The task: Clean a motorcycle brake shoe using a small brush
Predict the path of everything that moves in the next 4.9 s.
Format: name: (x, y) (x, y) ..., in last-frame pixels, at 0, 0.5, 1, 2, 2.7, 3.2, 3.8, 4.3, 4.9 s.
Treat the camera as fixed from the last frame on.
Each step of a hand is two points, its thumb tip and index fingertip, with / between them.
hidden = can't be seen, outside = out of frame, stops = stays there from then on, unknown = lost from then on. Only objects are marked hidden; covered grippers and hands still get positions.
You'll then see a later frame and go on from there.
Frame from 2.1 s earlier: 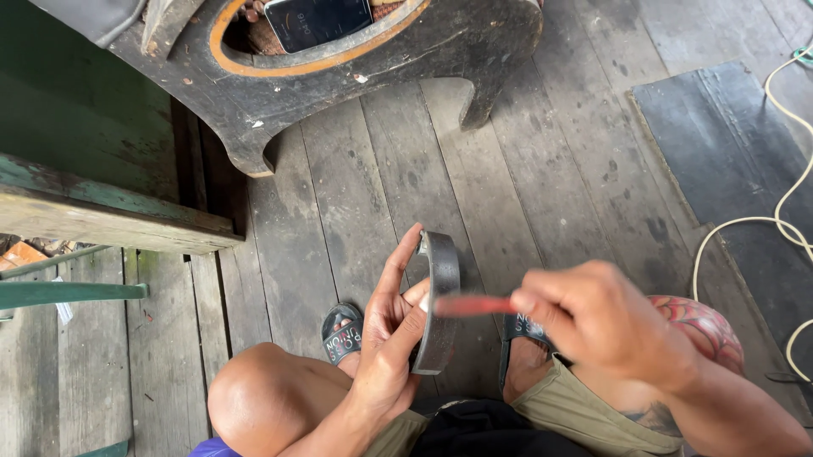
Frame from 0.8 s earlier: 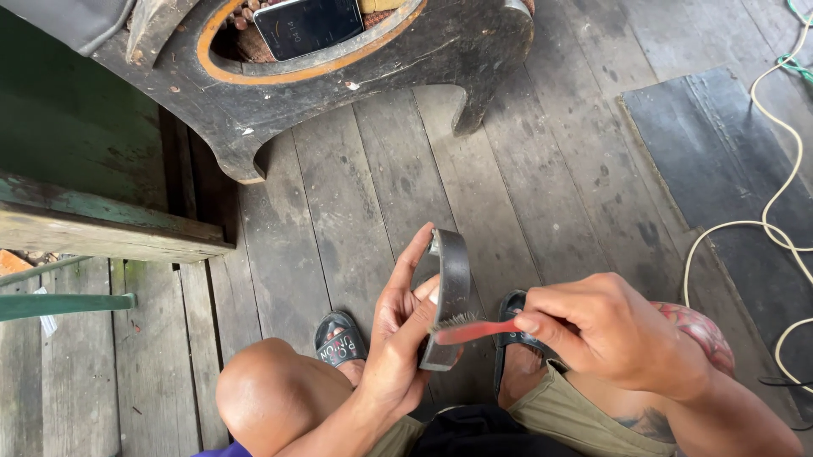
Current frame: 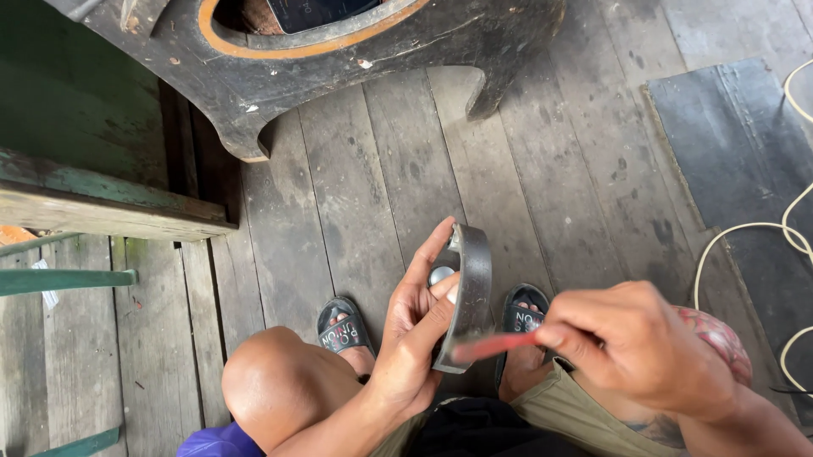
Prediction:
curved gray brake shoe: (473, 296) (465, 309) (459, 308) (458, 305) (453, 301) (455, 297) stops
small red brush: (516, 340) (532, 279) (512, 285) (522, 277) (514, 281) (494, 331) (500, 313) (502, 315) (488, 340)
right hand: (541, 331)/(575, 345) (561, 278)/(586, 303) (542, 293)/(572, 318) (549, 278)/(593, 306) (543, 282)/(596, 307) (519, 331)/(574, 345) (521, 317)/(569, 333) (524, 313)/(565, 334) (512, 334)/(563, 347)

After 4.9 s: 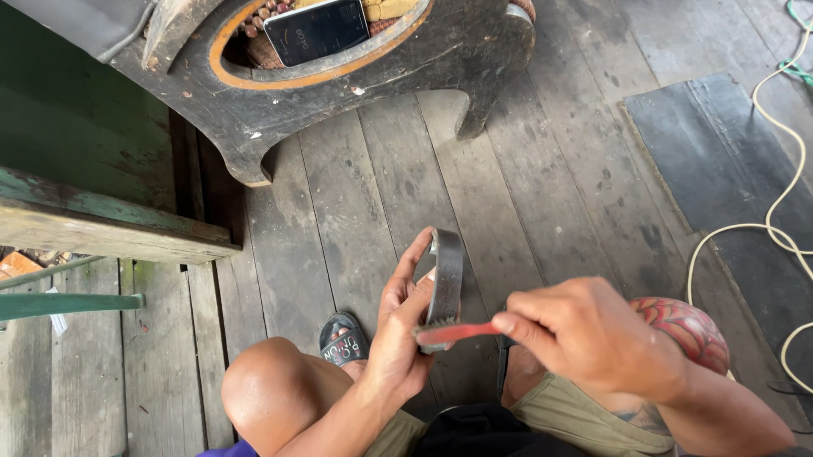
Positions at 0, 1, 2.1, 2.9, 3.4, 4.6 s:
curved gray brake shoe: (446, 288) (441, 290) (438, 293) (480, 312) (476, 312) (465, 304)
small red brush: (478, 330) (480, 326) (493, 306) (526, 248) (525, 255) (512, 244)
left hand: (442, 270)/(434, 230) (436, 270)/(431, 232) (435, 278)/(428, 235) (471, 327)/(447, 236) (466, 332)/(443, 235) (447, 309)/(434, 229)
right hand: (499, 323)/(547, 333) (502, 323)/(542, 333) (520, 298)/(556, 316) (544, 241)/(553, 283) (547, 251)/(562, 291) (535, 242)/(555, 281)

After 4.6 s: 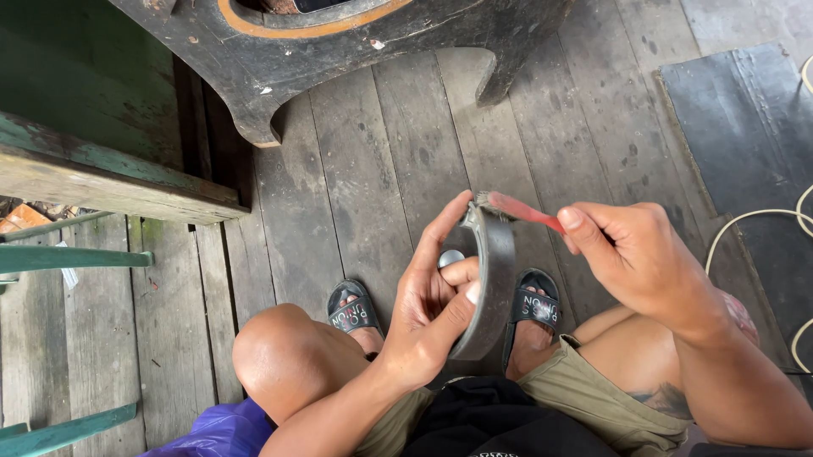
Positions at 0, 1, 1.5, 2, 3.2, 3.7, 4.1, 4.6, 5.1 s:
curved gray brake shoe: (494, 279) (461, 264) (475, 264) (489, 279) (478, 268) (482, 273) (497, 286) (468, 272) (478, 282)
small red brush: (541, 217) (520, 332) (534, 289) (547, 257) (532, 306) (549, 285) (560, 228) (552, 259) (549, 266)
left hand: (477, 285)/(461, 197) (447, 268)/(425, 185) (461, 275)/(431, 188) (472, 290)/(451, 196) (465, 279)/(435, 189) (468, 289)/(445, 191) (479, 297)/(458, 199) (453, 281)/(426, 190) (463, 291)/(441, 197)
right hand: (568, 216)/(585, 258) (544, 323)/(574, 338) (554, 276)/(577, 301) (563, 245)/(580, 283) (554, 296)/(575, 309) (572, 284)/(584, 311) (587, 228)/(586, 263) (574, 262)/(582, 291) (568, 269)/(579, 299)

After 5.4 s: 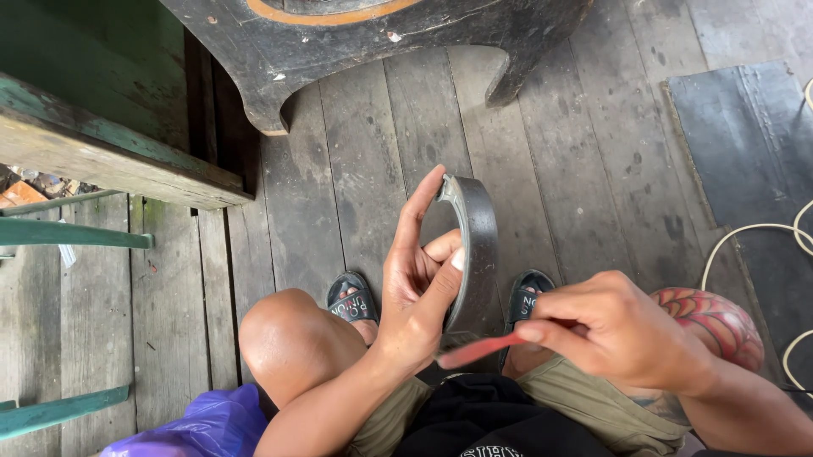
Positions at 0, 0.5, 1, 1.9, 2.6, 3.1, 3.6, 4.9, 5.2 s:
curved gray brake shoe: (478, 256) (533, 288) (472, 255) (499, 260) (513, 274) (507, 272) (504, 268) stops
small red brush: (502, 341) (569, 203) (509, 328) (545, 320) (588, 245) (571, 274) (575, 269) (539, 321) (538, 309)
left hand: (466, 254)/(436, 172) (522, 312)/(499, 205) (458, 252)/(431, 174) (483, 264)/(463, 181) (496, 284)/(479, 189) (498, 272)/(493, 189) (491, 271)/(492, 188) (491, 263)/(478, 185) (492, 262)/(477, 185)
right hand: (520, 330)/(565, 342) (598, 202)/(599, 241) (532, 319)/(567, 333) (570, 314)/(591, 331) (612, 243)/(621, 279) (602, 279)/(613, 307) (605, 275)/(612, 299) (565, 311)/(597, 331) (565, 304)/(601, 324)

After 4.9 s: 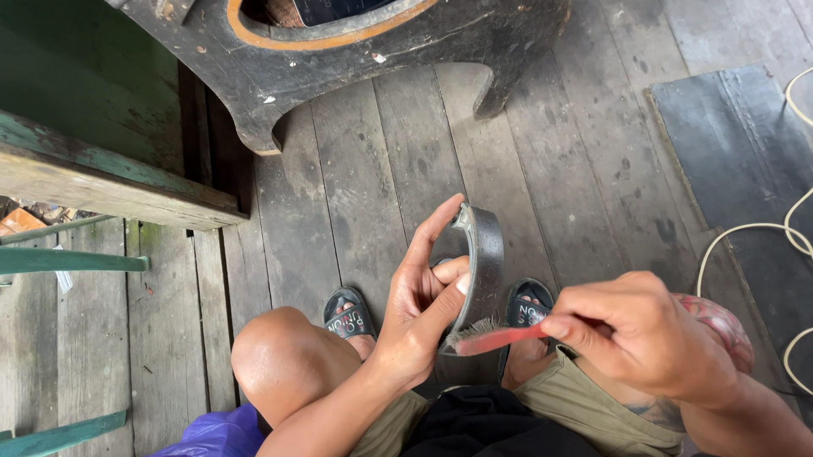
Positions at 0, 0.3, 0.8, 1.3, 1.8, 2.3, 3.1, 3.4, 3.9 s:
small red brush: (523, 334) (523, 322) (547, 269) (520, 324) (543, 261) (515, 323) (513, 336) (516, 326) (540, 270)
right hand: (548, 323)/(582, 341) (547, 316)/(585, 334) (576, 272)/(588, 298) (546, 315)/(591, 332) (573, 257)/(624, 286) (541, 313)/(582, 333) (536, 323)/(579, 340) (546, 310)/(588, 329) (570, 266)/(604, 295)

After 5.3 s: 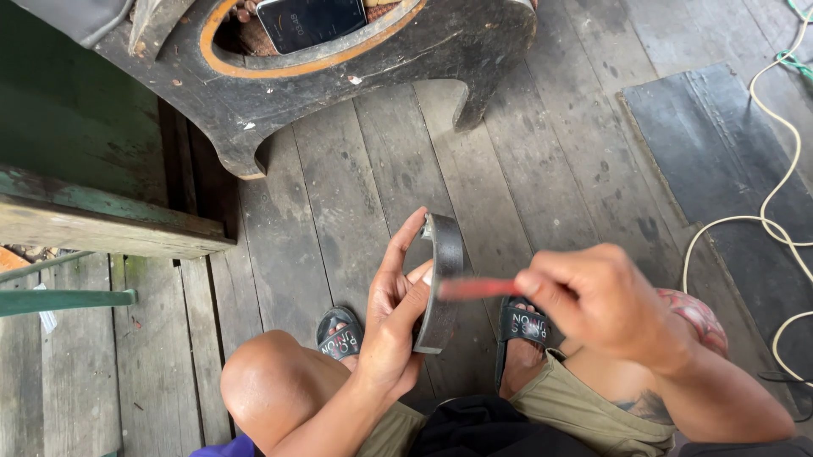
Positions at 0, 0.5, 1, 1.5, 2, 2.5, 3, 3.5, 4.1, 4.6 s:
curved gray brake shoe: (443, 282) (448, 273) (444, 278) (440, 281) (443, 282) (441, 284) (441, 281) (445, 279) (446, 281) (479, 298)
small red brush: (500, 287) (498, 310) (500, 276) (491, 311) (485, 321) (502, 276) (491, 313) (496, 313) (519, 264) (539, 241)
left hand: (436, 272)/(430, 215) (439, 266)/(430, 208) (438, 258)/(432, 212) (434, 265)/(427, 216) (439, 268)/(431, 220) (434, 265)/(427, 218) (435, 267)/(429, 216) (439, 267)/(431, 216) (440, 265)/(434, 215) (464, 303)/(453, 218)
right hand: (521, 285)/(553, 309) (520, 301)/(546, 312) (524, 274)/(557, 296) (510, 308)/(562, 324) (507, 317)/(558, 329) (527, 271)/(569, 294) (515, 308)/(562, 323) (522, 308)/(558, 326) (546, 259)/(598, 287) (563, 236)/(560, 271)

